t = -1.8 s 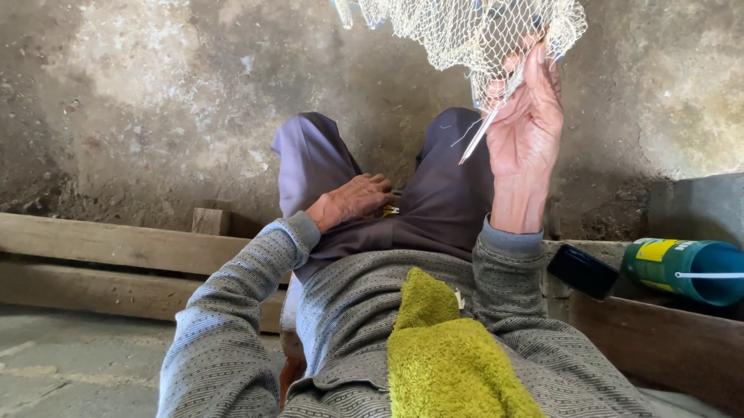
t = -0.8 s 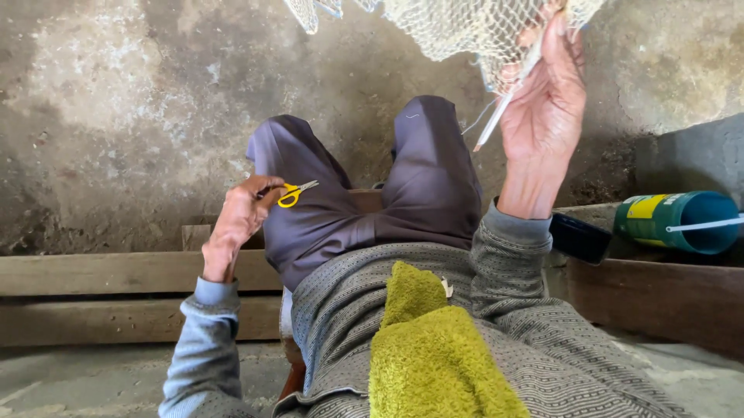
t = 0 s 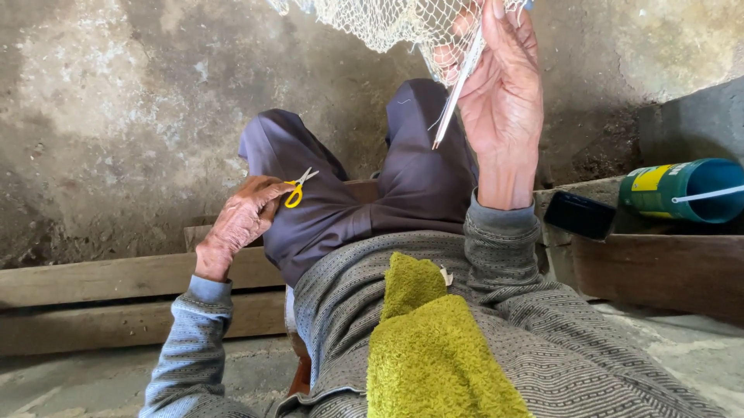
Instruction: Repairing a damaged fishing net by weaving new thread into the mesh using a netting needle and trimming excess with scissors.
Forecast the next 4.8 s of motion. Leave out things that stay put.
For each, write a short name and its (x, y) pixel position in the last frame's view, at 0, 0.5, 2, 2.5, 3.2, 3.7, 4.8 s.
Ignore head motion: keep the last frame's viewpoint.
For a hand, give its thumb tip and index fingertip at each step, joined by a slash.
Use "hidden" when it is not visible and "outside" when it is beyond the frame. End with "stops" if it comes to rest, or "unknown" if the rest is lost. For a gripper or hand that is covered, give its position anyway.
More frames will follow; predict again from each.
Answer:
small yellow-handled scissors: (296, 186) (282, 185) (252, 218) (261, 223) (275, 235) (323, 188) (333, 177)
white fishing net: (418, 21) (431, 20) (416, 34) (405, 64) (392, 64) (366, 85) (378, 95)
white netting needle: (459, 84) (456, 82) (459, 100) (449, 113) (429, 116) (420, 149) (424, 154)
left hand: (274, 200)/(293, 189) (263, 206)/(277, 180) (253, 225)/(256, 208) (251, 223)/(251, 205) (276, 245)/(278, 225) (310, 196)/(309, 177) (319, 182)/(319, 162)
right hand: (492, 24)/outside (494, 25)/outside (483, 33)/(477, 4) (472, 50)/(468, 22) (444, 54)/(434, 21) (424, 81)/(413, 60) (427, 81)/(419, 80)

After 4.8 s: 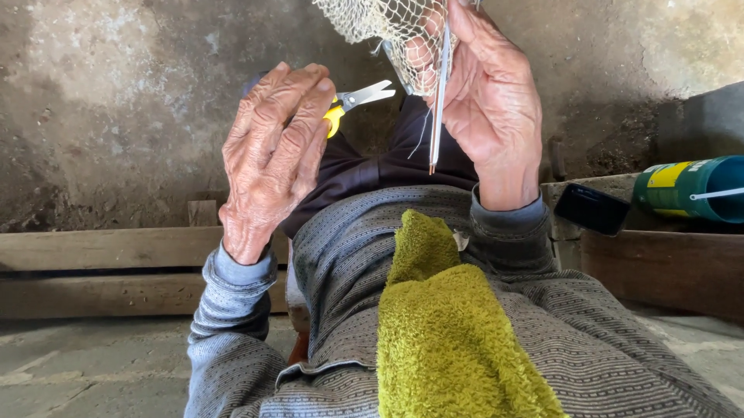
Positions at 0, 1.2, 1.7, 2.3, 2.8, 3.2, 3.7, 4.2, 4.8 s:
small yellow-handled scissors: (342, 107) (362, 87) (363, 86) (355, 96) (347, 106) (363, 114) (366, 109) stops
white netting needle: (441, 98) (428, 99) (425, 100) (422, 101) (427, 99) (426, 101) stops
left hand: (326, 113)/(327, 87) (343, 95)/(350, 67) (347, 94)/(351, 66) (340, 113)/(347, 75) (332, 123)/(334, 89) (353, 130)/(355, 100) (356, 125)/(357, 94) (357, 125)/(359, 96) (355, 119)/(357, 89)
right hand: (451, 9)/(441, 8) (437, 15)/(426, 11) (436, 20)/(425, 5) (431, 24)/(425, 13) (437, 22)/(433, 19) (440, 21)/(438, 14) (436, 19)/(435, 26) (437, 23)/(429, 14) (435, 25)/(429, 19)

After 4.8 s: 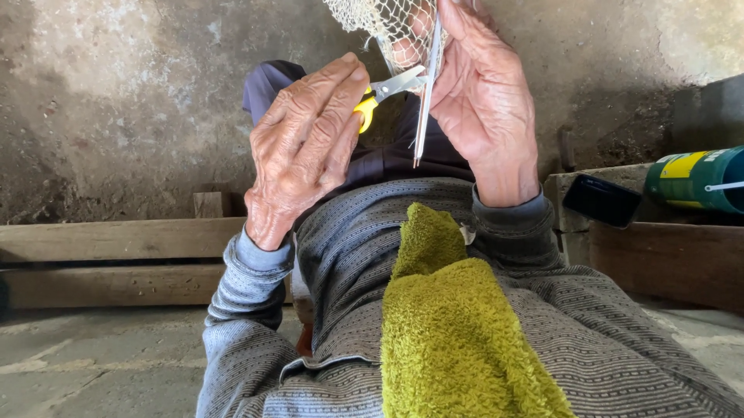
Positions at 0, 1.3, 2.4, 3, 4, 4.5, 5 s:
small yellow-handled scissors: (372, 96) (366, 96) (382, 118) (380, 117) (379, 111) (375, 107) (374, 107)
white fishing net: (393, 21) (391, 26) (398, 29) (395, 32) (396, 34) (394, 36) (391, 39)
left hand: (357, 109)/(359, 77) (350, 110)/(358, 74) (390, 140)/(382, 100) (384, 135)/(379, 98) (373, 124)/(375, 89) (365, 119)/(370, 85) (365, 119)/(369, 86)
right hand: (441, 7)/(435, 0) (435, 11)/(428, 3) (447, 9)/(450, 5) (445, 11)/(447, 9) (443, 16)/(450, 13) (444, 19)/(448, 9) (439, 20)/(442, 16)

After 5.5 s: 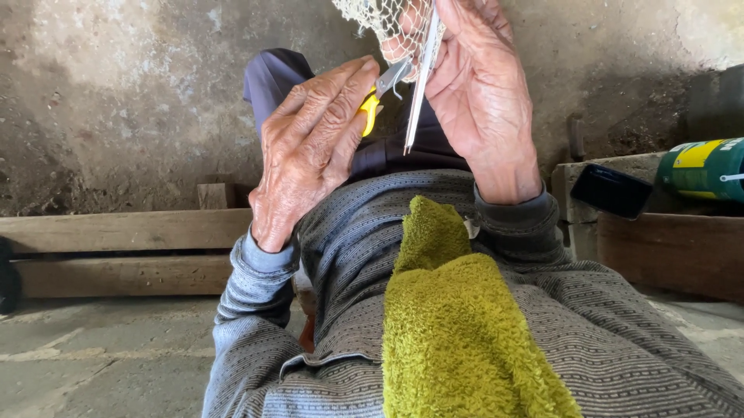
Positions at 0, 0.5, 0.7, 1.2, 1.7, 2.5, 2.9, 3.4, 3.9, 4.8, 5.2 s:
small yellow-handled scissors: (373, 95) (368, 92) (367, 88) (373, 109) (368, 109) (324, 108) (317, 33) (315, 33) (340, 31) (334, 57) (314, 56)
white fishing net: (391, 21) (389, 21) (389, 21) (390, 23) (379, 20) (410, 9) (391, 16) (399, 16) (384, 22) (380, 27) (385, 29)
white netting needle: (422, 79) (418, 80) (417, 79) (421, 79) (415, 85) (410, 57) (411, 70) (417, 48) (411, 50) (407, 56) (407, 59)
left hand: (364, 111)/(372, 71) (359, 102)/(362, 67) (359, 96)/(361, 62) (361, 105)/(372, 80) (357, 125)/(366, 91) (340, 126)/(326, 86) (337, 59)/(307, 9) (340, 48)/(313, 24) (363, 40)/(338, 31) (364, 67)/(333, 49) (345, 65)/(314, 49)
right hand: (438, 2)/(445, 0) (439, 5)/outside (439, 5)/outside (442, 5)/outside (429, 4)/outside (448, 1)/outside (426, 17)/outside outside (407, 10)/outside (407, 19)/(398, 9) (410, 11)/(393, 15)

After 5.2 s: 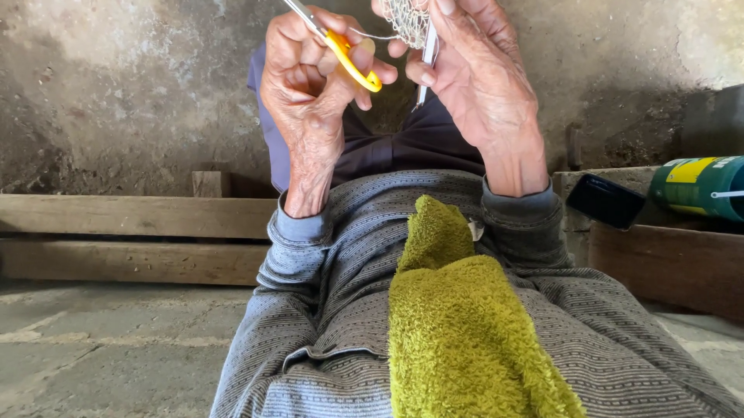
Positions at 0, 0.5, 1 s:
small yellow-handled scissors: (334, 43) (330, 43) (356, 46)
left hand: (365, 54)/(335, 35) (363, 52)/(328, 35) (375, 58)/(351, 39)

